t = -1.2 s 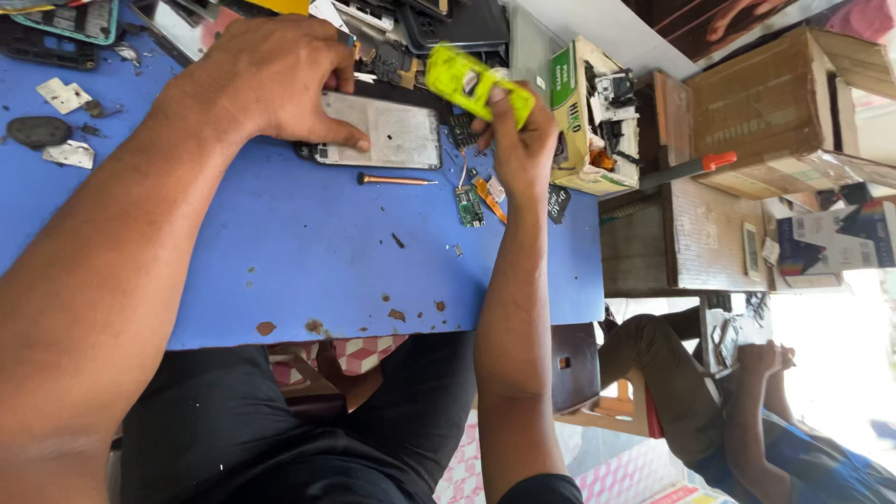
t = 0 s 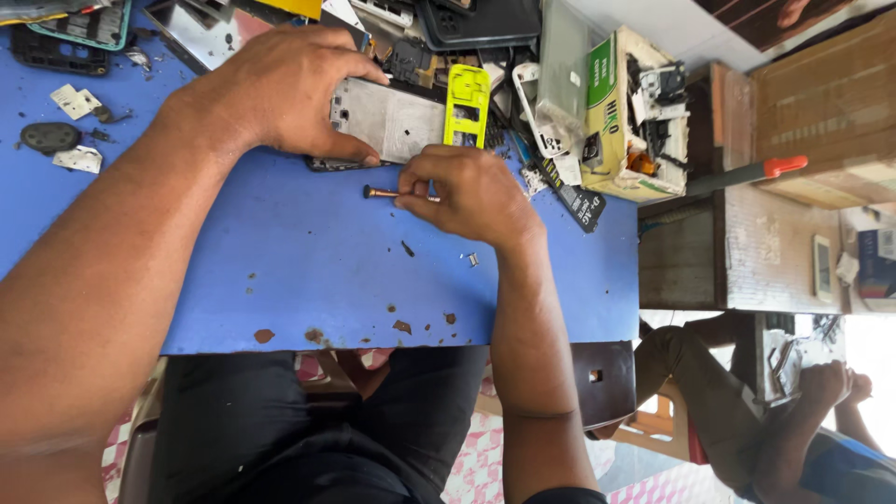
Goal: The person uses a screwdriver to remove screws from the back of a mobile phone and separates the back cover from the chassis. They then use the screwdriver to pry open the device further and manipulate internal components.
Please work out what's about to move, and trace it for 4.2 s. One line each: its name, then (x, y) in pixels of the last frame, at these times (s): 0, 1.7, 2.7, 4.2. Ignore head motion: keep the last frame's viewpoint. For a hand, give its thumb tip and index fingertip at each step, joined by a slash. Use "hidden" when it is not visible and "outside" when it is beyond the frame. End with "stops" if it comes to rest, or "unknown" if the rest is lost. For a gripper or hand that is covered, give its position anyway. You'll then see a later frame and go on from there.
silver phone chassis: (388, 122) (399, 54) (442, 102) (444, 94)
copper precision screwdriver: (398, 193) (445, 153) (477, 136) (436, 156)
black-edged grey phone frame plate: (330, 162) (343, 128) (406, 175) (406, 175)
left hand: (371, 164)/(377, 77) (332, 25)/(331, 11) (408, 97)/(436, 59) (392, 42)/(429, 56)
right hand: (401, 204)/(408, 186) (409, 150)/(409, 112) (462, 106)/(457, 71) (412, 127)/(413, 124)

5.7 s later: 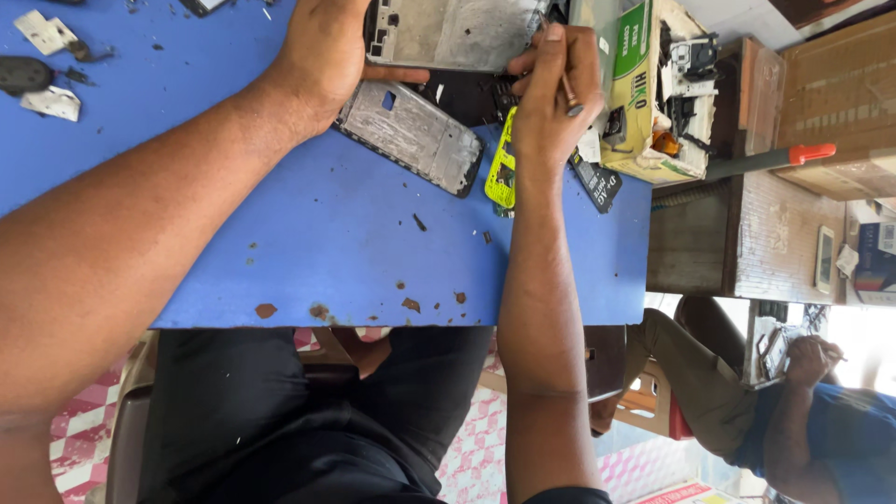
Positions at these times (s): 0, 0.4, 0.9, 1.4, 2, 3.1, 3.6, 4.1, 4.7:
silver phone chassis: (455, 31) (466, 40) (471, 34) (435, 21) (436, 18) (442, 12) (435, 19) (449, 31) (444, 26)
copper precision screwdriver: (564, 84) (560, 86) (450, 105) (525, 79) (490, 98) (454, 104) (554, 78) (572, 84) (570, 92)
left hand: outside outside/(435, 9) outside/(433, 12) outside outside outside outside outside outside
right hand: (552, 34)/(535, 44) (549, 33)/(528, 44) (406, 69)/(410, 68) (482, 43)/(479, 63) (452, 57)/(450, 67) (420, 63)/(424, 66) (534, 42)/(526, 60) (561, 40)/(544, 59) (558, 47)/(548, 49)

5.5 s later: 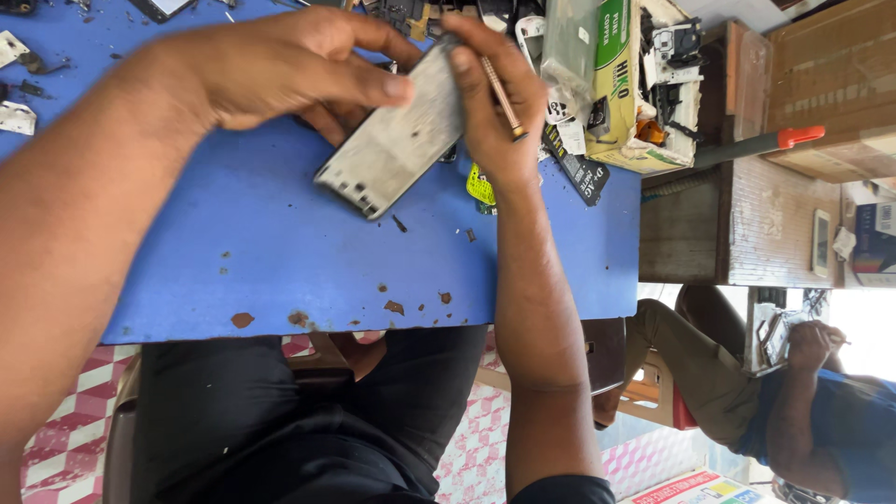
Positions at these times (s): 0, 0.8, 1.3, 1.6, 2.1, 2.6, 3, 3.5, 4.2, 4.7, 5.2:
silver phone chassis: (395, 132) (417, 88) (415, 89) (416, 90) (421, 89) (421, 89) (429, 83) (428, 80) (428, 86) (421, 85) (423, 80)
copper precision screwdriver: (500, 92) (453, 81) (456, 67) (455, 67) (463, 69) (464, 77) (494, 62) (494, 59) (497, 66) (479, 79) (476, 73)
left hand: (404, 78)/(422, 66) (401, 54)/(424, 0) (400, 54)/outside (405, 54)/(428, 0) (412, 54)/(433, 14) (412, 56)/outside (410, 54)/outside (409, 53)/outside (412, 57)/(432, 14) (407, 56)/outside (408, 56)/outside
right hand: (460, 54)/(459, 18) (436, 64)/(446, 37) (441, 49)/(446, 13) (443, 44)/(448, 15) (448, 43)/(454, 13) (452, 47)/(458, 15) (483, 38)/(490, 6) (480, 35)/(487, 2) (484, 42)/(491, 10) (457, 44)/(459, 14) (459, 38)/(463, 4)

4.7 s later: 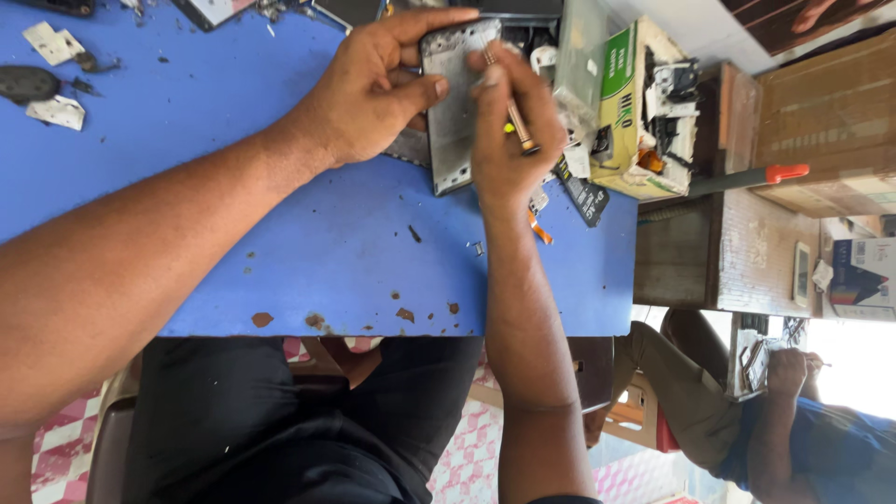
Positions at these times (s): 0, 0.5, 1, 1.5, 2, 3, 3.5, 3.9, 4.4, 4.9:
copper precision screwdriver: (511, 105) (508, 100) (526, 89) (523, 93) (527, 104) (522, 95) (513, 105) (519, 94) (503, 98) (484, 102)
right hand: (493, 72)/(497, 45) (495, 67)/(502, 37) (509, 63)/(516, 34) (513, 64)/(518, 40) (518, 74)/(520, 55) (516, 73)/(520, 49) (499, 72)/(503, 48) (506, 69)/(510, 45) (485, 72)/(487, 46) (466, 76)/(465, 50)

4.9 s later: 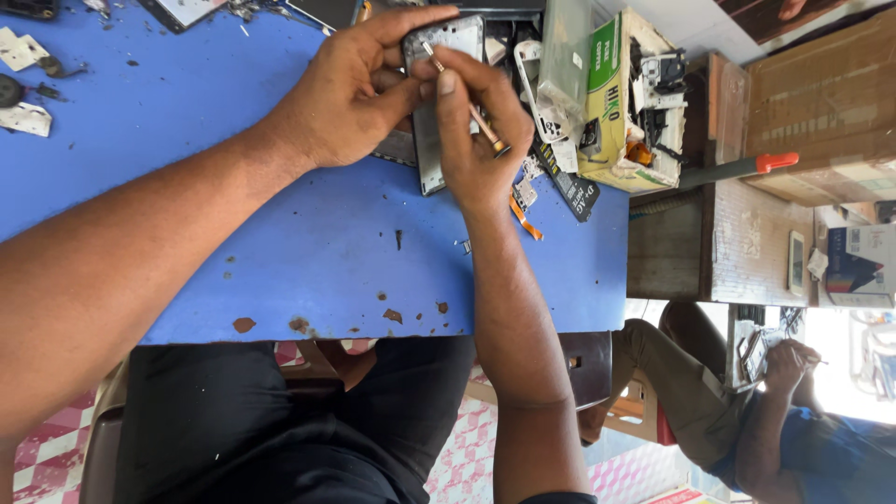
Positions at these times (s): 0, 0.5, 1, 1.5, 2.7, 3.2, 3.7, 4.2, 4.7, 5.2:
silver phone chassis: (434, 106) (435, 111) (440, 109) (438, 105) (445, 100) (413, 64) (418, 84) (417, 77) (420, 72) (417, 69)
copper precision screwdriver: (466, 101) (464, 101) (488, 92) (488, 85) (513, 86) (495, 97) (454, 100) (429, 92) (435, 87) (466, 86)
left hand: (425, 85)/(455, 11) (417, 93)/(454, 18) (430, 98)/(455, 14) (426, 95)/(449, 12) (427, 90)/(446, 14) (389, 69)/(396, 3) (397, 94)/(418, 33) (397, 84)/(411, 35) (393, 85)/(410, 43) (393, 76)/(400, 39)
right hand: (447, 75)/(445, 49) (445, 80)/(435, 56) (471, 67)/(466, 40) (471, 63)/(466, 36) (497, 61)/(496, 36) (473, 64)/(468, 43) (437, 79)/(445, 53) (410, 77)/(418, 48) (416, 74)/(423, 42) (449, 66)/(456, 40)

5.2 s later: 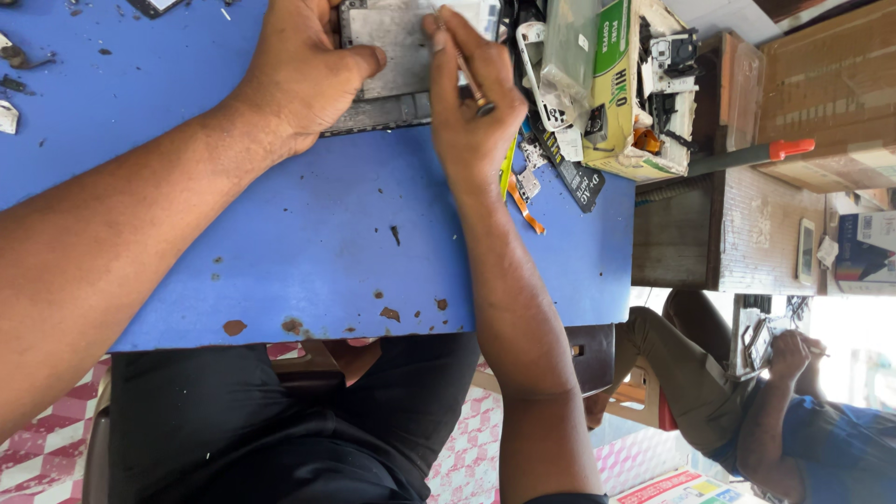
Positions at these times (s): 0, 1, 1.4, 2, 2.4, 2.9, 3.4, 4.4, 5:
silver phone chassis: (410, 48) (404, 45) (411, 52) (417, 44) (416, 40) (410, 38) (411, 38) (406, 37) (406, 30)
copper precision screwdriver: (462, 66) (456, 63) (462, 69) (528, 52) (526, 49) (522, 47) (521, 50) (517, 47) (518, 66)
left hand: (385, 55)/(392, 14) (386, 54)/(396, 16) (387, 58)/(402, 26) (386, 55)/(398, 7) (377, 55)/(393, 4) (375, 48)/outside (376, 48)/outside (367, 54)/(379, 3) (375, 47)/(383, 7)
right hand: (444, 44)/(451, 15) (442, 46)/(446, 20) (439, 45)/(442, 17) (510, 29)/(511, 5) (513, 30)/(509, 9) (511, 32)/(508, 9) (510, 32)/(507, 9) (506, 28)/(506, 3) (491, 44)/(481, 37)

